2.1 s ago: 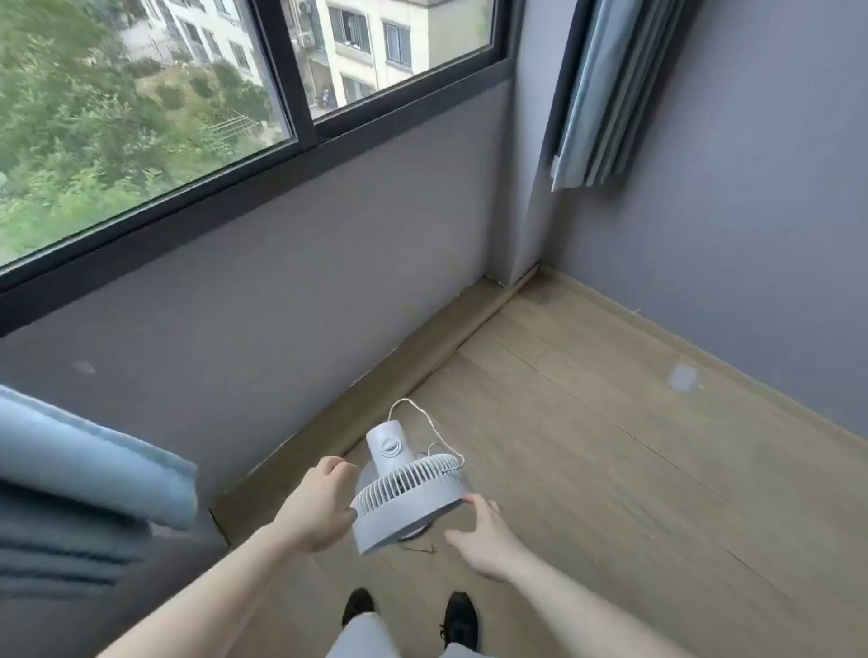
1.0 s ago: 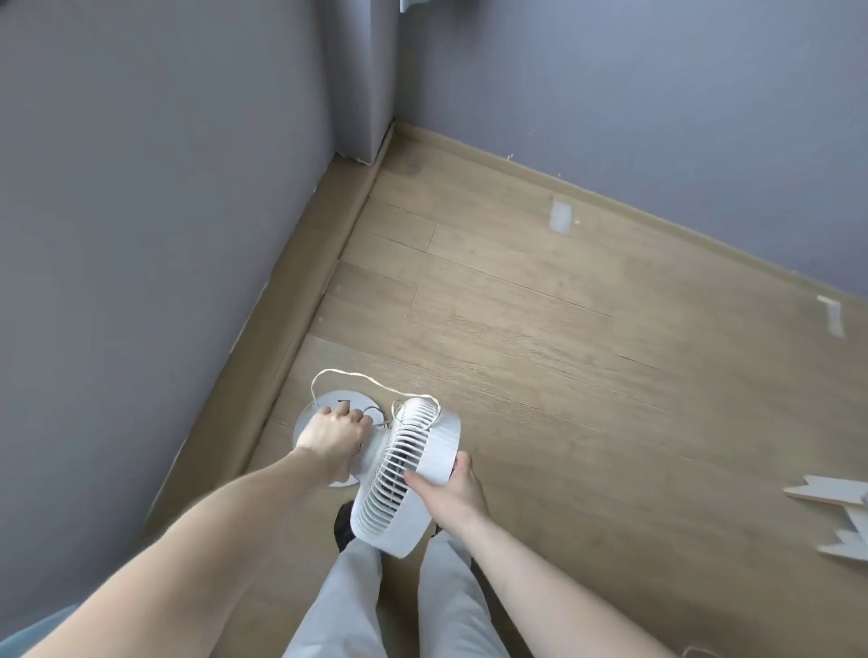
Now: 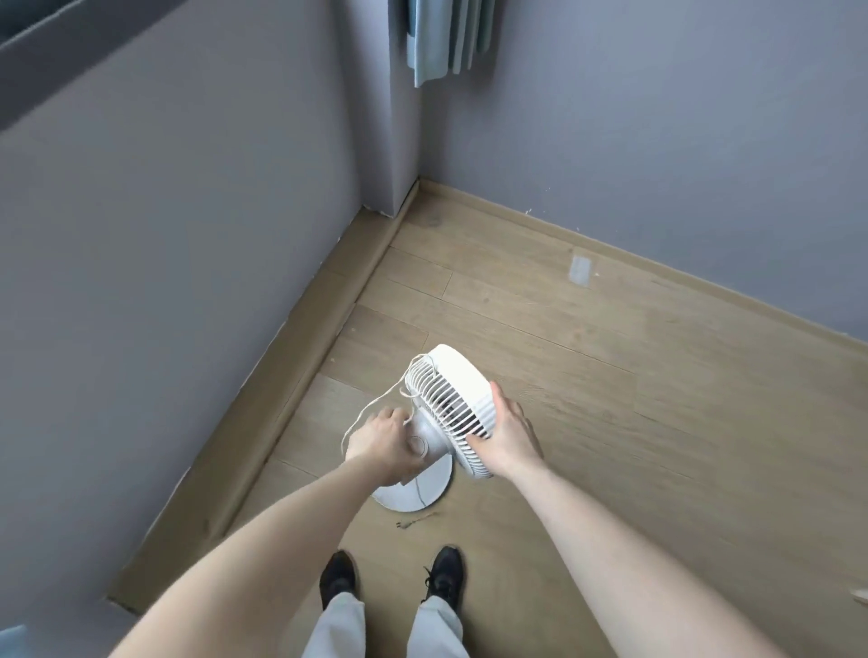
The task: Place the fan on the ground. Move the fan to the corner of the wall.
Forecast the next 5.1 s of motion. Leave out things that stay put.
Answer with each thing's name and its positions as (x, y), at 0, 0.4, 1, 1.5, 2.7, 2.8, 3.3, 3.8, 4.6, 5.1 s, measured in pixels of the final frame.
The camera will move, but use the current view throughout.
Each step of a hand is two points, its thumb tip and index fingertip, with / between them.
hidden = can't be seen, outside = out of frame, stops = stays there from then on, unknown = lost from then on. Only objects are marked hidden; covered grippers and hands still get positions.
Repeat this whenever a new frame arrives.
white pedestal fan: (431, 429) (435, 435) (435, 440) (438, 419) (438, 419) (438, 419) (438, 419) (423, 445) (434, 451) (438, 429)
white power cord: (377, 399) (410, 387) (315, 401) (319, 490) (377, 466) (377, 466) (377, 466) (377, 466) (377, 466) (402, 456)
left hand: (423, 453)/(404, 423) (405, 404)/(396, 386) (286, 385)/(300, 386) (273, 514)/(272, 515) (304, 503)/(314, 495) (318, 491)/(326, 485) (338, 470)/(340, 457) (368, 453)/(364, 444) (388, 453)/(370, 442) (393, 446)/(379, 443)
right hand: (469, 436)/(494, 378) (478, 441)/(512, 383) (485, 442)/(520, 390) (472, 467)/(503, 421) (396, 539)/(417, 516) (395, 529)/(413, 507) (390, 498)/(412, 484) (415, 490)/(439, 488) (433, 484)/(442, 491) (437, 473)/(448, 478)

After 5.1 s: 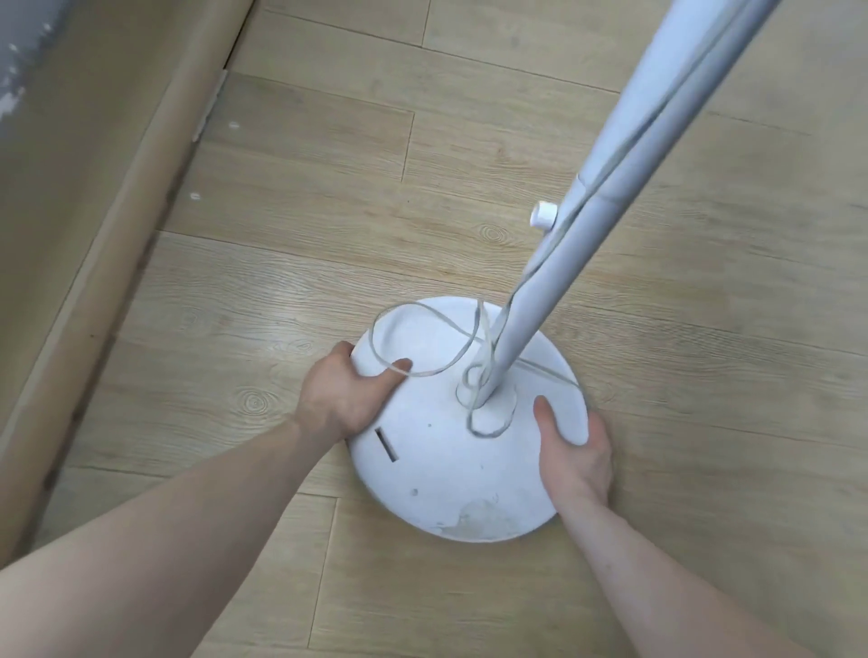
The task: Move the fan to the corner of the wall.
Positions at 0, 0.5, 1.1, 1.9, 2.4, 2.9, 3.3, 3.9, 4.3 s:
white pedestal fan: (570, 244) (573, 189) outside hidden hidden hidden hidden hidden hidden
white power cord: (480, 355) (518, 162) outside hidden hidden hidden hidden hidden hidden
left hand: (406, 358)/(366, 362) (431, 344)/(394, 346) (439, 427)/(377, 433) unknown
right hand: (543, 397)/(562, 403) (581, 379)/(586, 392) (670, 464)/(682, 492) unknown

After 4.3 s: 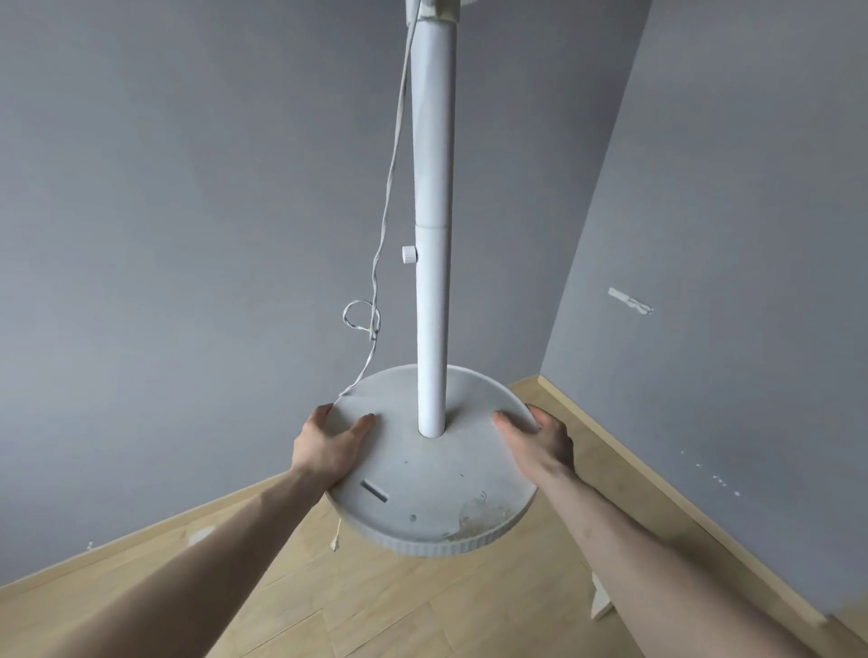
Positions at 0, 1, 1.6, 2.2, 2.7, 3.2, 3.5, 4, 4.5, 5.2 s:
white pedestal fan: (433, 255) (542, 213) (542, 202) (533, 207) (533, 214) (533, 229) (539, 244) (536, 281) (537, 323) (530, 353)
white power cord: (370, 319) (495, 268) (504, 244) (499, 245) (501, 248) (508, 258) (520, 260) (519, 289) (520, 341) (513, 375)
left hand: (372, 413)/(342, 407) (515, 316)/(486, 320) (527, 282)/(502, 289) (523, 276)/(501, 281) (519, 277)/(501, 281) (538, 282)/(520, 289) (549, 288)/(534, 293) (542, 319)/(529, 322) (536, 360)/(524, 363) (525, 395)/(514, 397)
right hand: (501, 412)/(507, 419) (596, 307)/(596, 313) (593, 270)/(592, 275) (579, 263)/(578, 268) (573, 266)/(573, 274) (580, 270)/(581, 275) (582, 276)/(583, 280) (575, 305)/(575, 304) (565, 350)/(564, 349) (553, 384)/(553, 384)

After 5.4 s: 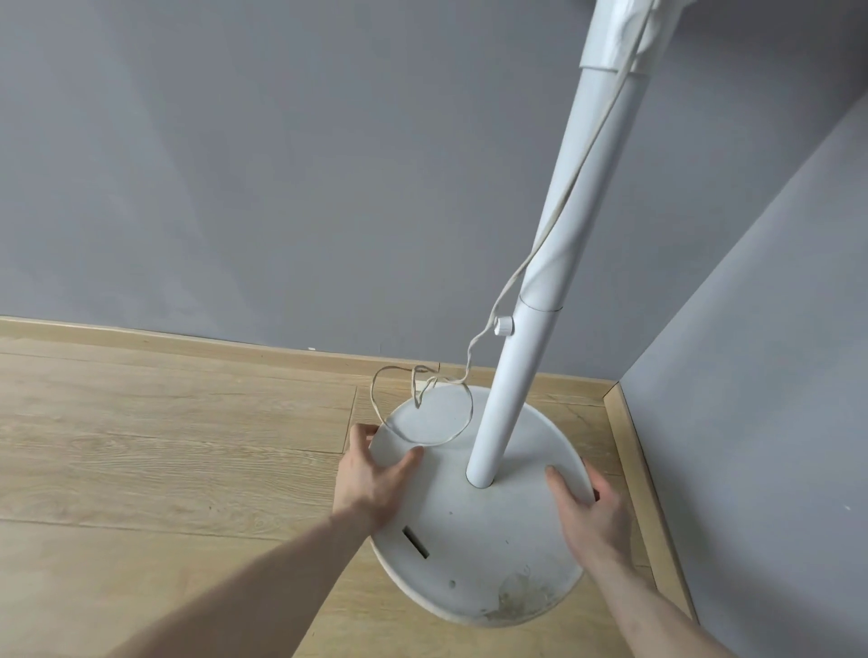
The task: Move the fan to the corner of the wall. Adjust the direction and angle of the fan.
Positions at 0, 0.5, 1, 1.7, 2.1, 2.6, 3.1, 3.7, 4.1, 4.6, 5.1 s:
white pedestal fan: (533, 326) (526, 382) (526, 423) (530, 419) (539, 416) (541, 417) (567, 416) (574, 387) (603, 356) (623, 356) (638, 384)
white power cord: (441, 380) (448, 415) (443, 445) (445, 446) (435, 442) (438, 454) (458, 467) (423, 451) (458, 513) stops
left hand: (421, 449)/(385, 438) (432, 477)/(403, 473) (447, 502)/(414, 498) (450, 498)/(416, 495) (430, 481)/(419, 469) (409, 487)/(416, 481) (395, 470)/(388, 477) (301, 412)/(293, 412) (489, 445)/(485, 404) (656, 461)/(610, 378) (692, 449)/(629, 386)
right hand: (552, 472)/(557, 472) (542, 491)/(549, 487) (541, 510)/(555, 503) (507, 499)/(505, 459) (492, 454)/(502, 470) (499, 459)/(509, 473) (510, 469)/(516, 477) (505, 477)/(513, 490) (498, 490)/(510, 509) (591, 551)/(584, 518) outside/(815, 617)

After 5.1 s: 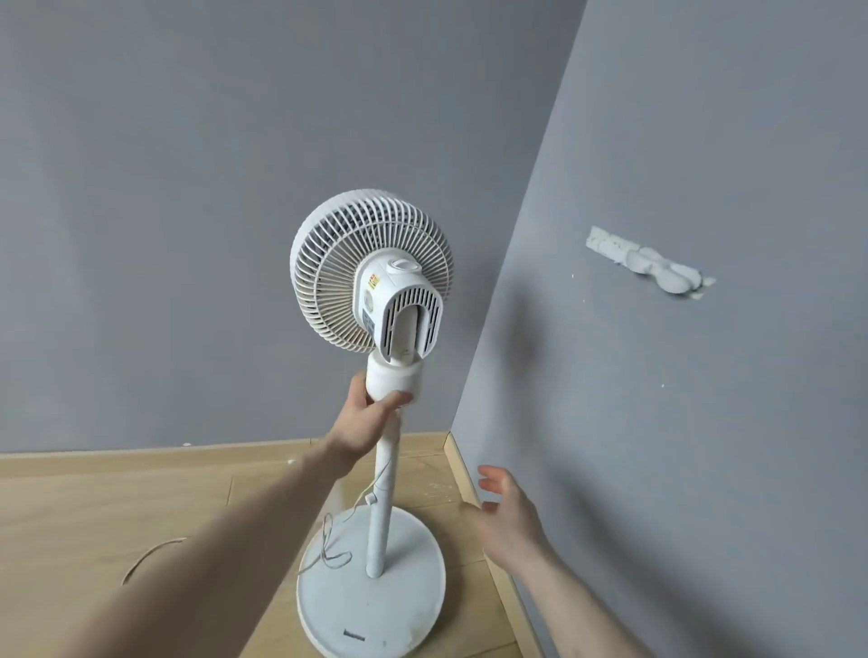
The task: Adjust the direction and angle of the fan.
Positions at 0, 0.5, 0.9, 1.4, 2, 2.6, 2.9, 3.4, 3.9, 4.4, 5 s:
white pedestal fan: (393, 377) (424, 379) (451, 368) (483, 374) (465, 381) (476, 382) (470, 380) (486, 385) (500, 383) (488, 368) (460, 367)
white power cord: (330, 543) (330, 543) (330, 543) (330, 543) (330, 543) (415, 549) (449, 551) (479, 544) (465, 548) (480, 541) (520, 539)
left hand: (412, 396)/(395, 383) (443, 414)/(430, 380) (489, 375)/(441, 355) (520, 379)/(466, 363) (415, 395)/(384, 370) (438, 357)/(376, 295) (431, 353)/(365, 307) (451, 359)/(396, 296) (475, 358)/(427, 290) (452, 344)/(396, 280) (466, 418)/(445, 374)
right hand: (465, 499)/(478, 466) (467, 480)/(476, 441) (493, 462)/(501, 427) (510, 458)/(521, 421) (467, 415)/(489, 383) (478, 424)/(487, 409) (482, 407)/(492, 392) (493, 408)/(509, 384) (492, 398)/(508, 385) (493, 397)/(511, 376) (505, 415)/(504, 419)

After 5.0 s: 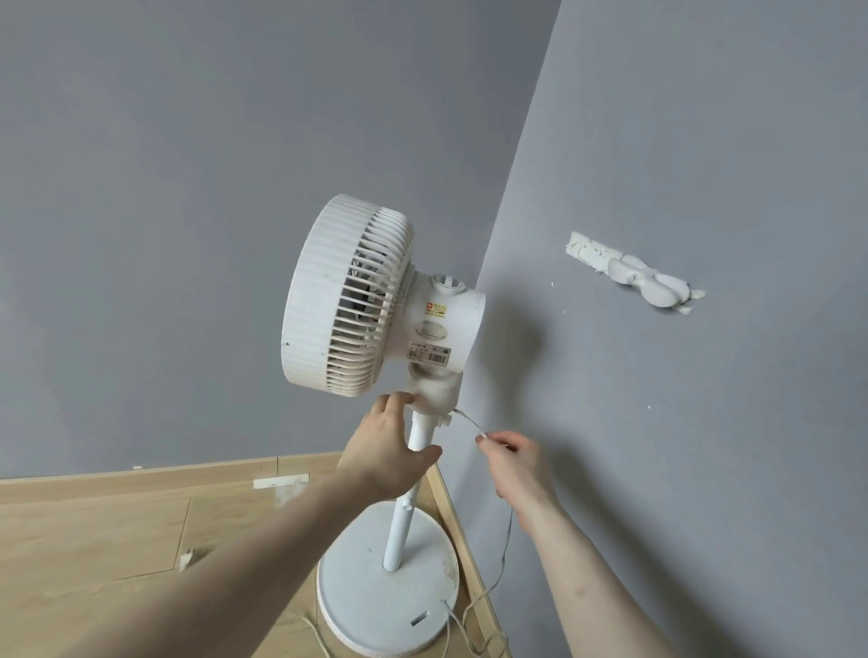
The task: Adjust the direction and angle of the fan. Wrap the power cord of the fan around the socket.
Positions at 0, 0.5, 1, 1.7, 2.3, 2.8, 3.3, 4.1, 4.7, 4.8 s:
white pedestal fan: (430, 387) (430, 380) (439, 386) (434, 382) (428, 352) (437, 354) (435, 349) (426, 251) stops
white power cord: (502, 563) (509, 576) (539, 556) (560, 556) (581, 487) (644, 466) (680, 311) (768, 209) (737, 275) (729, 285)
left hand: (436, 444)/(415, 394) (444, 390)/(418, 365) (454, 394)/(426, 367) (432, 400)/(419, 361) (426, 299)/(400, 213) (421, 301)/(370, 199) (412, 301)/(342, 199) (639, 223)/(641, 241) (595, 202)/(604, 208) (619, 216)/(626, 221)
right hand: (481, 438)/(479, 442) (496, 463)/(502, 496) (539, 445)/(551, 483) (529, 451)/(521, 460) (554, 381)/(541, 359) (582, 380)/(580, 385) (647, 269)/(636, 263) (755, 212)/(704, 191) (796, 355)/(779, 362) (757, 390)/(724, 355)

